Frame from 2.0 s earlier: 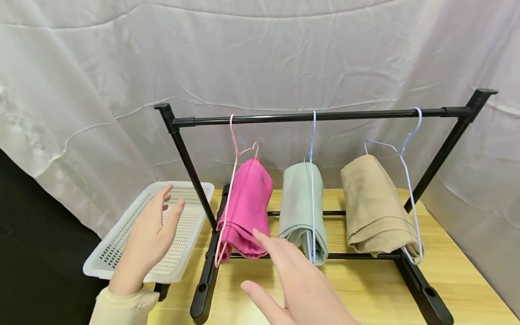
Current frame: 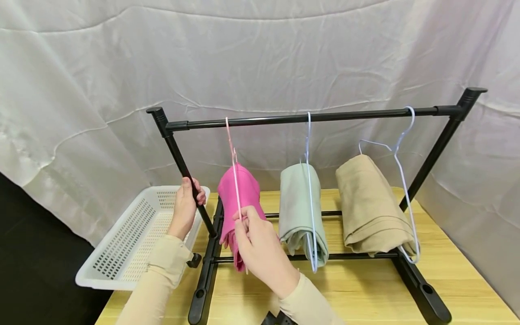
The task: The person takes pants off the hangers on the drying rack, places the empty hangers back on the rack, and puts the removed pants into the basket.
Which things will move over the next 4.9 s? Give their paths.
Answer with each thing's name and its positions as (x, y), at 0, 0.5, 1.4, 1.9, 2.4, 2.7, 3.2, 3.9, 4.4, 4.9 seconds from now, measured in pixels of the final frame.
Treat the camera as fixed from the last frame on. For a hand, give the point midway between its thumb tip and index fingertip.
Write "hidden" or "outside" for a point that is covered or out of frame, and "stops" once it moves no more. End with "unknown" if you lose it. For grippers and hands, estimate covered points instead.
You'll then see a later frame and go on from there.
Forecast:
pink folded pants: (239, 203) (242, 203) (239, 207) (238, 212) (236, 212) (236, 210) (239, 205) (247, 205) (247, 215) (247, 228)
pink wire hanger: (235, 172) (239, 171) (241, 168) (240, 168) (240, 168) (241, 165) (245, 160) (250, 159) (248, 168) (247, 178)
left hand: (194, 183) (195, 181) (196, 180) (197, 179) (199, 181) (199, 182) (199, 182) (190, 183) (211, 203) (232, 213)
right hand: (236, 220) (243, 216) (261, 211) (265, 208) (265, 209) (267, 206) (272, 202) (281, 209) (282, 220) (283, 234)

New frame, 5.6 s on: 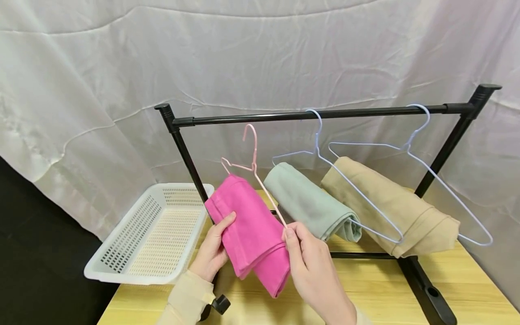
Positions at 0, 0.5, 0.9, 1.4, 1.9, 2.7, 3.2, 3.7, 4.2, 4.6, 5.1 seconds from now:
pink folded pants: (248, 233) (244, 234) (240, 230) (242, 225) (236, 217) (225, 208) (217, 203) (211, 203) (187, 202) (165, 225) (141, 219)
pink wire hanger: (253, 181) (256, 185) (256, 186) (260, 184) (263, 184) (268, 182) (270, 181) (271, 180) (270, 184) (265, 189) (265, 191)
left hand: (238, 214) (231, 208) (231, 199) (239, 192) (230, 188) (214, 180) (204, 176) (190, 177) (167, 177) (158, 195) (135, 193)
right hand: (286, 235) (286, 235) (286, 235) (289, 231) (291, 230) (296, 230) stops

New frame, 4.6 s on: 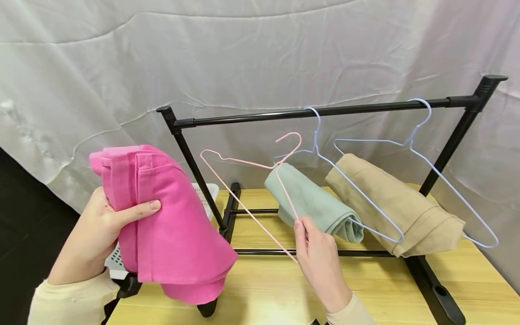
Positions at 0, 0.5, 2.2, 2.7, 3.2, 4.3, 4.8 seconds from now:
pink folded pants: (167, 224) (140, 219) (150, 173) (161, 213) (161, 226) (155, 234) (158, 234)
pink wire hanger: (265, 188) (265, 190) (262, 194) stops
left hand: (159, 194) (139, 193) (144, 155) (148, 208) (147, 230) (145, 237) (178, 228)
right hand: (298, 227) (298, 228) (295, 234) (293, 235) stops

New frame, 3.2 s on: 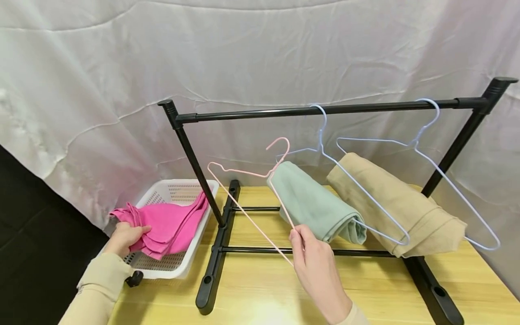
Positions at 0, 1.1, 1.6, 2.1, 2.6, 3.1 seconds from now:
pink folded pants: (165, 226) (160, 235) (164, 235) (148, 237) stops
left hand: (145, 227) (143, 234) (177, 225) (180, 220) (186, 153) unknown

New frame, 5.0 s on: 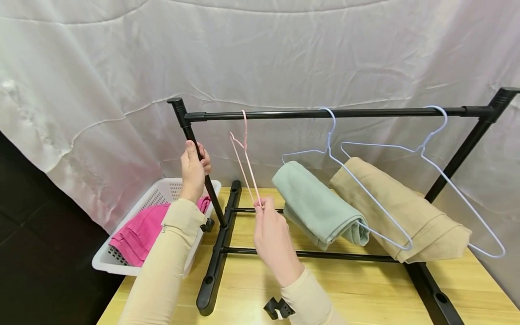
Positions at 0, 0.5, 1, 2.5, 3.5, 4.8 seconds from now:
pink wire hanger: (245, 164) (243, 167) (243, 170) (253, 171) stops
left hand: (198, 147) (198, 147) (197, 147) (198, 149) (198, 146) (209, 184)
right hand: (258, 206) (252, 209) (254, 211) (269, 221) (364, 200) (365, 200)

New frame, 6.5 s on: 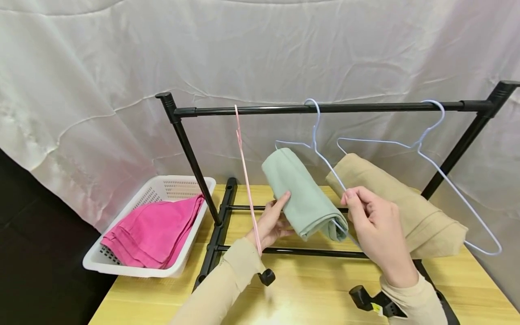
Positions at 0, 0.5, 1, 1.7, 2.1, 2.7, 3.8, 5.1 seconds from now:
mint green folded pants: (303, 195) (300, 191) (297, 185) (296, 207) (298, 218) (297, 220) (297, 218) (284, 246)
light blue wire hanger: (318, 164) (319, 161) (319, 159) (319, 178) (317, 186) (316, 187) (317, 186) (309, 202)
left hand: (287, 197) (286, 189) (287, 184) (290, 196) (289, 197) (290, 200) (290, 198) (266, 235)
right hand: (345, 198) (343, 199) (344, 200) (344, 218) (340, 226) (340, 229) (337, 229) (341, 234)

